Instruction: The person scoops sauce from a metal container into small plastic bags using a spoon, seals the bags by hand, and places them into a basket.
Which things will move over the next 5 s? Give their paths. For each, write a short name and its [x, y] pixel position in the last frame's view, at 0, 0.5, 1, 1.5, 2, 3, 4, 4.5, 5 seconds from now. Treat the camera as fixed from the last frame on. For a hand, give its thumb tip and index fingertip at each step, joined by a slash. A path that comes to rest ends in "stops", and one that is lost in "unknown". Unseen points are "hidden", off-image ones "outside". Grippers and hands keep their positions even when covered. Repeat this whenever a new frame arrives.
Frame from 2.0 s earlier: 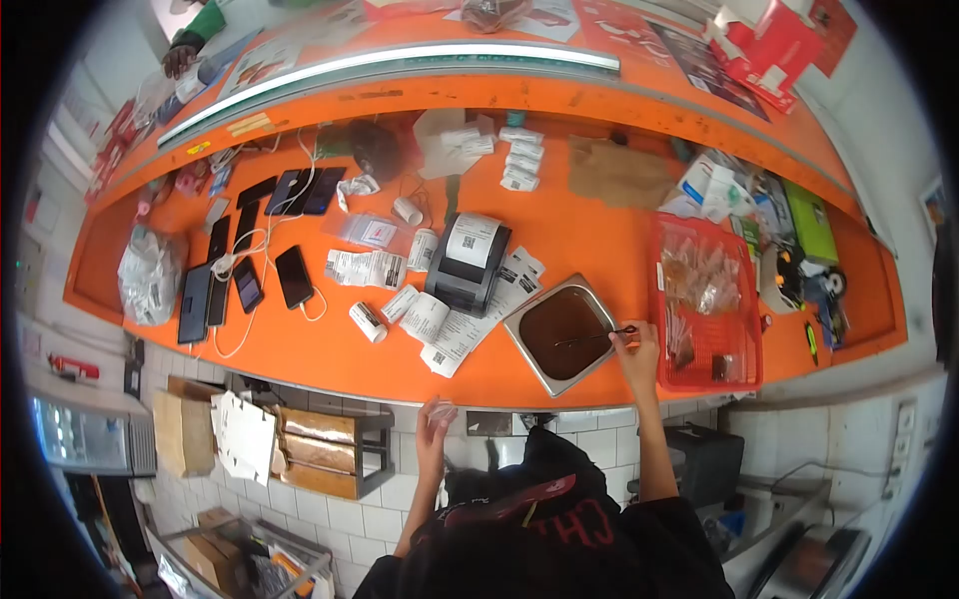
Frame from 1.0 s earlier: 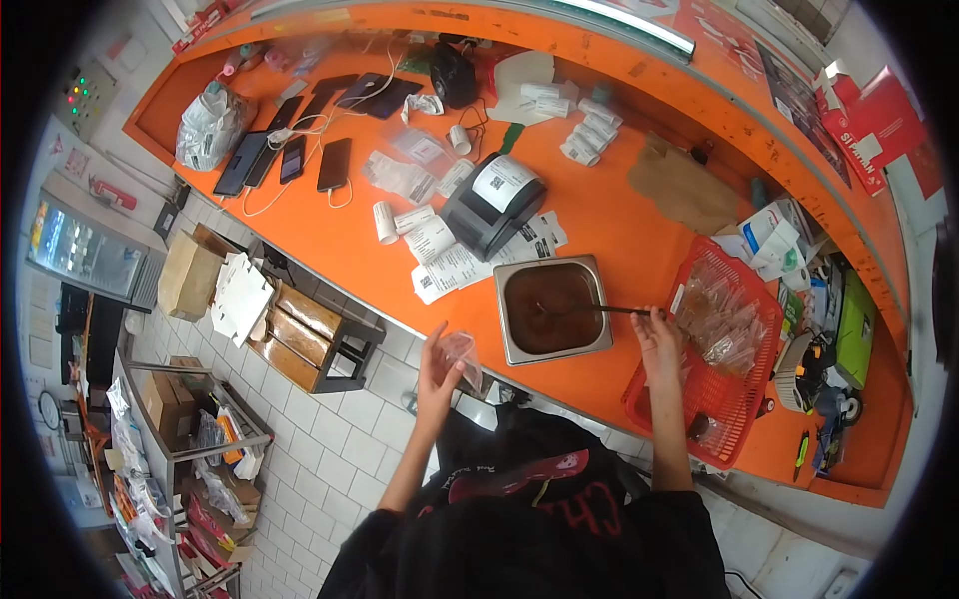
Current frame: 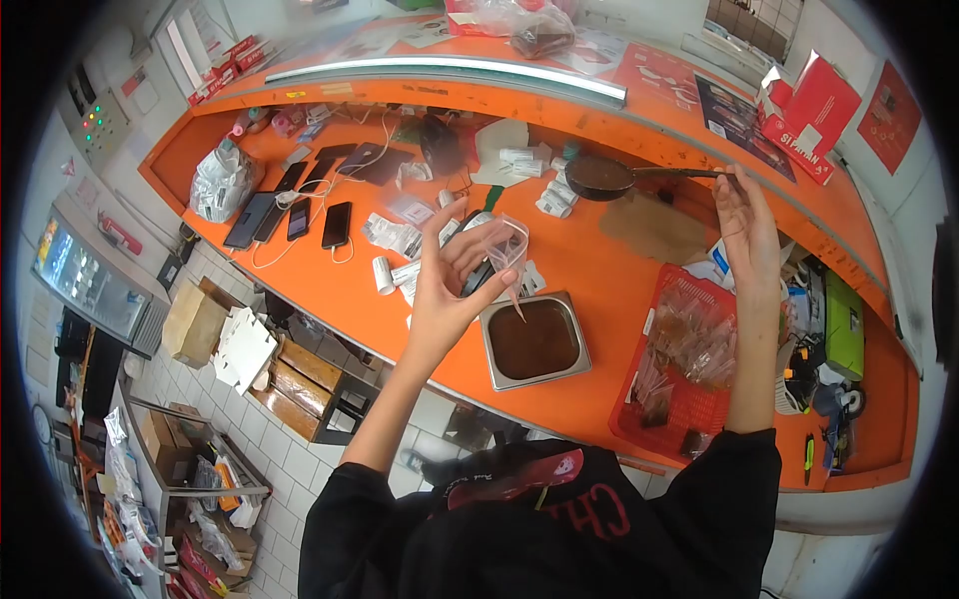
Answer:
black long-handled spoon: [644, 174] [637, 175] [633, 173] [629, 154] [630, 160] [638, 150] [660, 170] [652, 182] [637, 183]
small clear zip bag: [505, 255] [501, 255] [502, 246] [503, 238] [515, 247] [554, 242] [560, 231] [556, 235] [548, 237]
right hand: [743, 175]/[733, 164] [734, 173]/[724, 163] [729, 169]/[718, 162] [729, 152]/[719, 145] [730, 156]/[719, 150] [761, 146]/[745, 134] [784, 164]/[765, 163] [761, 169]/[741, 171] [740, 165]/[720, 169]

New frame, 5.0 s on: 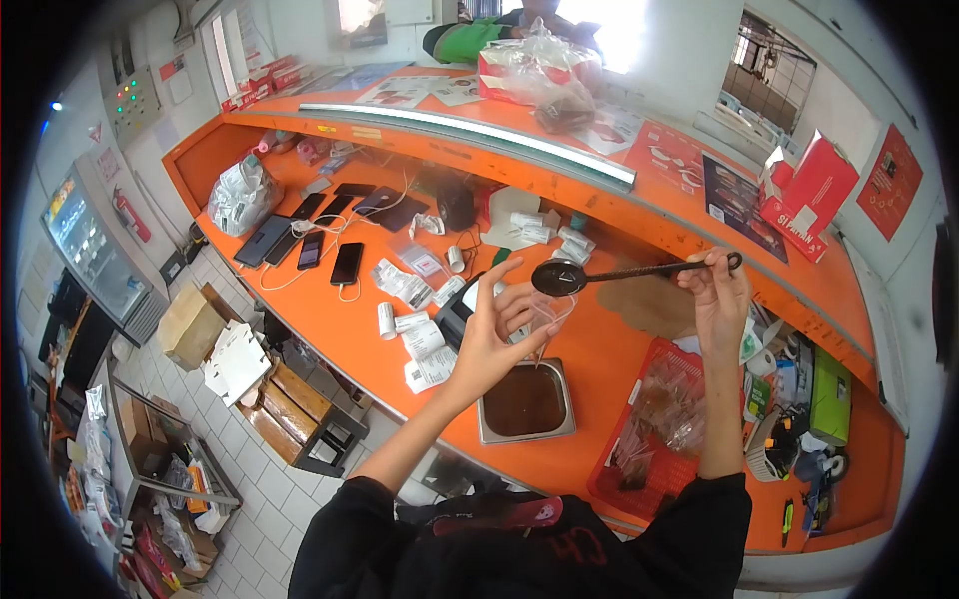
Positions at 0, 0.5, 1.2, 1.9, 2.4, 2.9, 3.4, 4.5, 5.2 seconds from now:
black long-handled spoon: [632, 273] [620, 281] [640, 285] [563, 407] stops
small clear zip bag: [548, 314] [542, 320] [520, 316] [536, 378] [618, 465] [652, 499] [679, 504] hidden hidden
left hand: [552, 330]/[518, 262] [544, 338]/[509, 274] [522, 325]/[487, 270] [536, 375]/[532, 369] [620, 437]/[617, 439] [657, 471]/[662, 467] [646, 453]/[656, 435] [420, 359]/[409, 347] [411, 404]/[400, 387]
right hand: [726, 259]/[709, 262] [703, 266]/[689, 267] [714, 277]/[702, 275] [554, 393]/[559, 380] [627, 450]/[636, 443] [676, 507]/[678, 503] [696, 507]/[705, 509] [643, 447]/[648, 444] [519, 314]/[519, 309]

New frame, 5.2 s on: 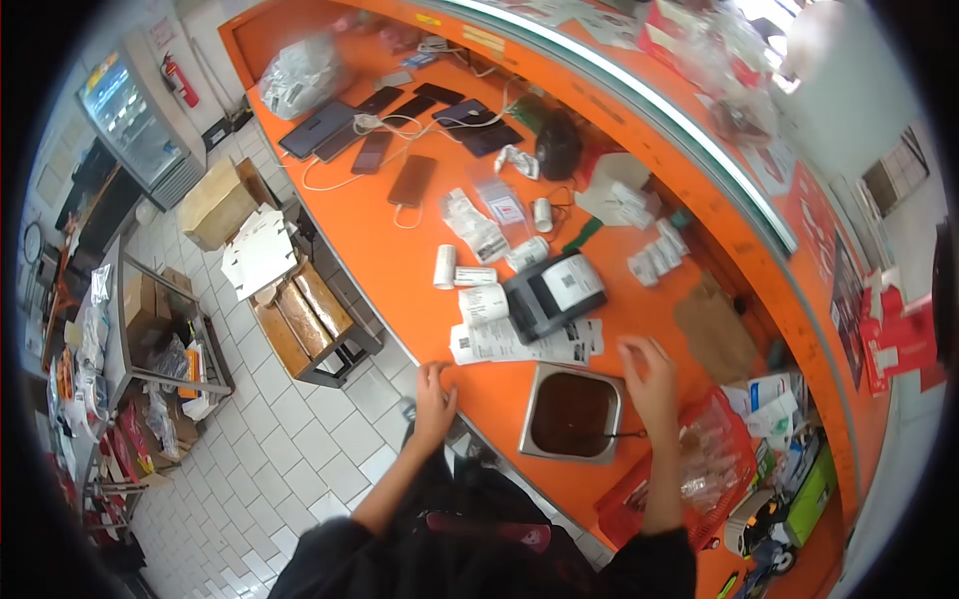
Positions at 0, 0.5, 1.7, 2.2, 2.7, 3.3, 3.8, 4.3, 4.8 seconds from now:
black long-handled spoon: [611, 436] [611, 436] [611, 436] [611, 436] [611, 436] [598, 436] [594, 438] [604, 422] [591, 428]
small clear zip bag: hidden hidden [515, 484] [514, 447] [546, 457] [514, 443] [494, 442] [487, 436] [493, 424]
left hand: [452, 386]/[446, 364] [340, 397]/[334, 385] [504, 499]/[502, 490] [504, 468]/[495, 470] [542, 480]/[563, 434] [527, 475]/[511, 409] [505, 466]/[478, 411] [502, 463]/[465, 404] [507, 453]/[467, 389]
right hand: [625, 352]/[625, 344] [519, 214]/[517, 208] [514, 501]/[519, 494] [533, 465]/[534, 455] [542, 471]/[552, 443] [602, 442]/[612, 429] [621, 439]/[618, 438] [636, 421]/[629, 421] [649, 430]/[642, 431]

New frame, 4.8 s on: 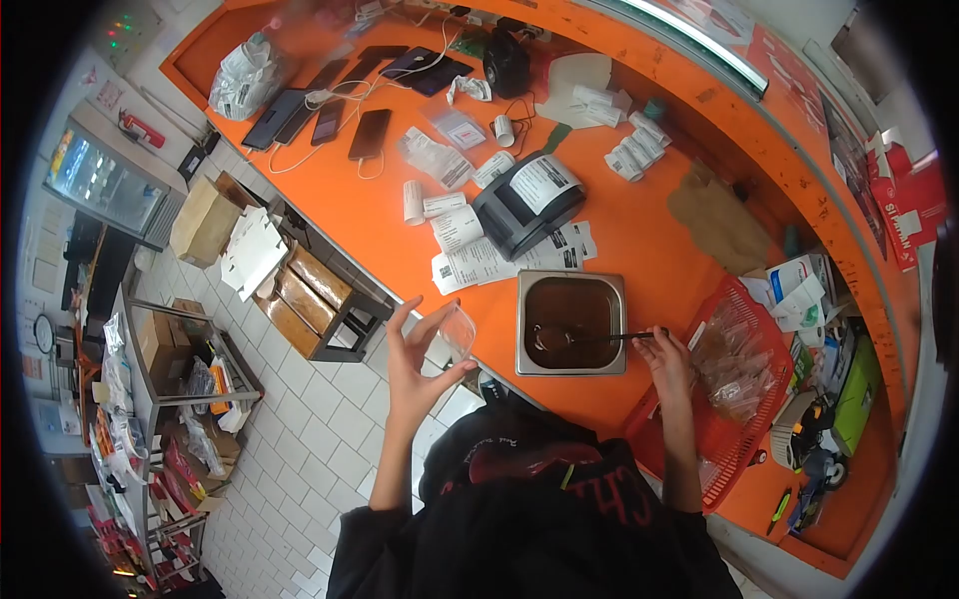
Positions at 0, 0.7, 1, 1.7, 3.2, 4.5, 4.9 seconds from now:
black long-handled spoon: [596, 337] [696, 249] [718, 202] [719, 171] [718, 140] [728, 128] [749, 141]
small clear zip bag: [457, 334] [436, 235] [446, 217] [497, 215] [561, 214] [623, 235] [616, 238]
left hand: [480, 366]/[421, 300] [465, 276]/[366, 174] [477, 263]/[373, 147] [521, 261]/[434, 135] [569, 270]/[505, 129] [626, 288]/[541, 90] [621, 278]/[535, 92]
right hand: [659, 328]/[652, 330] [780, 240]/[773, 234] [811, 201]/[801, 193] [821, 177]/[812, 170] [827, 150]/[817, 142] [876, 140]/[861, 124] [905, 168]/[886, 158]

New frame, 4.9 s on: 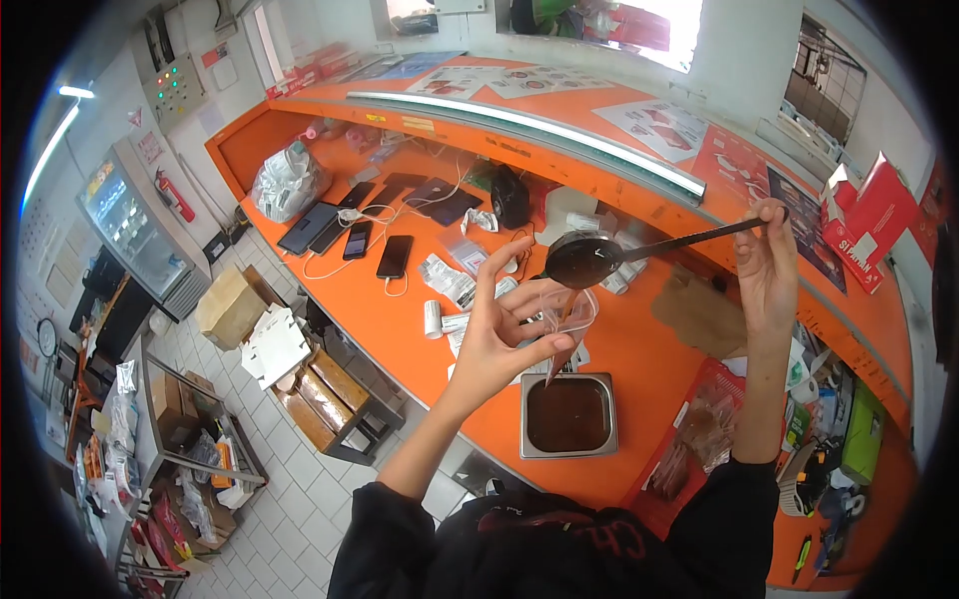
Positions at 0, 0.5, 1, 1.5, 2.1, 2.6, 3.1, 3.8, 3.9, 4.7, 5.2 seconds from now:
black long-handled spoon: [659, 247] [675, 266] [676, 281] [689, 272] [689, 281] [685, 285] [684, 286] [678, 285] [679, 285] [696, 303] [536, 451]
small clear zip bag: [568, 322] [565, 322] [565, 322] [576, 318] [584, 322] [579, 323] [577, 324] [575, 320] [575, 319] [559, 329] [576, 383]
left hand: [571, 343]/[521, 242] [567, 342]/[520, 245] [570, 342]/[521, 244] [581, 334]/[539, 239] [586, 338]/[545, 247] [582, 336]/[539, 245] [580, 337]/[537, 247] [578, 334]/[536, 246] [576, 334]/[535, 245] [559, 341]/[526, 269] [553, 360]/[550, 327]
right hand: [784, 213]/[764, 216] [818, 243]/[794, 245] [812, 270]/[789, 269] [818, 262]/[796, 261] [818, 271]/[795, 270] [810, 271]/[789, 270] [808, 274]/[785, 274] [799, 270]/[775, 271] [798, 271]/[774, 274] [797, 289]/[782, 297] [567, 404]/[571, 376]

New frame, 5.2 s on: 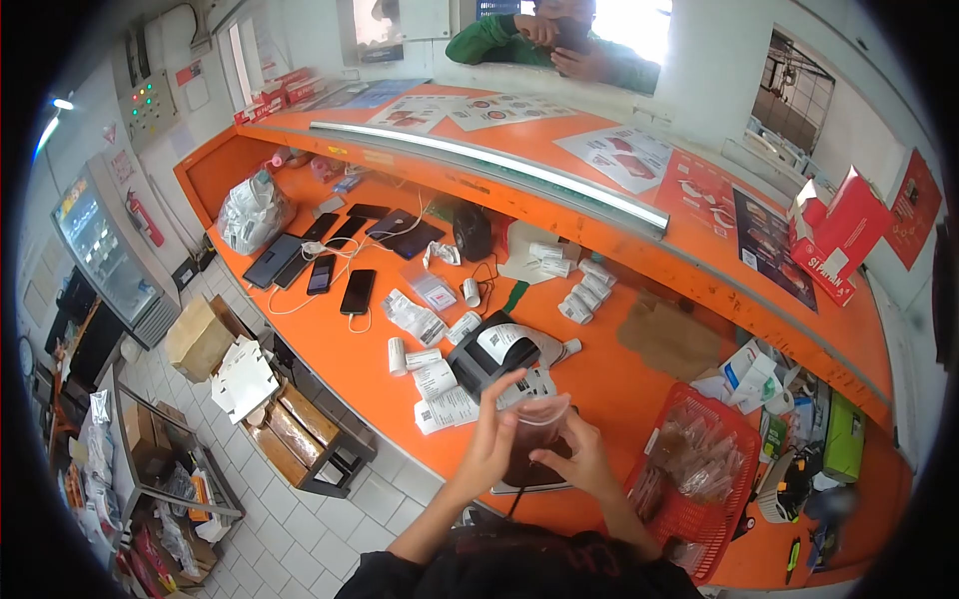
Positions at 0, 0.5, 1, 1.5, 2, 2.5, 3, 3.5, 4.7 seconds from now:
small clear zip bag: [539, 425] [554, 444] [588, 480] [625, 494] [686, 554] [678, 541] [678, 541] [678, 541] hidden
small clear zip bag: hidden hidden hidden hidden hidden hidden [418, 277] [405, 248] [420, 512]
left hand: [512, 409]/[510, 374] [527, 443]/[522, 431] [559, 478]/[557, 470] [602, 492]/[609, 483] [505, 397]/[505, 389] [440, 304]/[442, 302] [409, 284]/[411, 276] [397, 259]/[394, 260] [429, 527]/[420, 526]
right hand: [531, 447]/[533, 420] [543, 451]/[549, 441] [571, 477]/[575, 470] [660, 492]/[662, 488] [695, 564]/[702, 569] [727, 500]/[727, 506] [723, 515]/[719, 519] [700, 461]/[702, 463] [430, 523]/[435, 523]

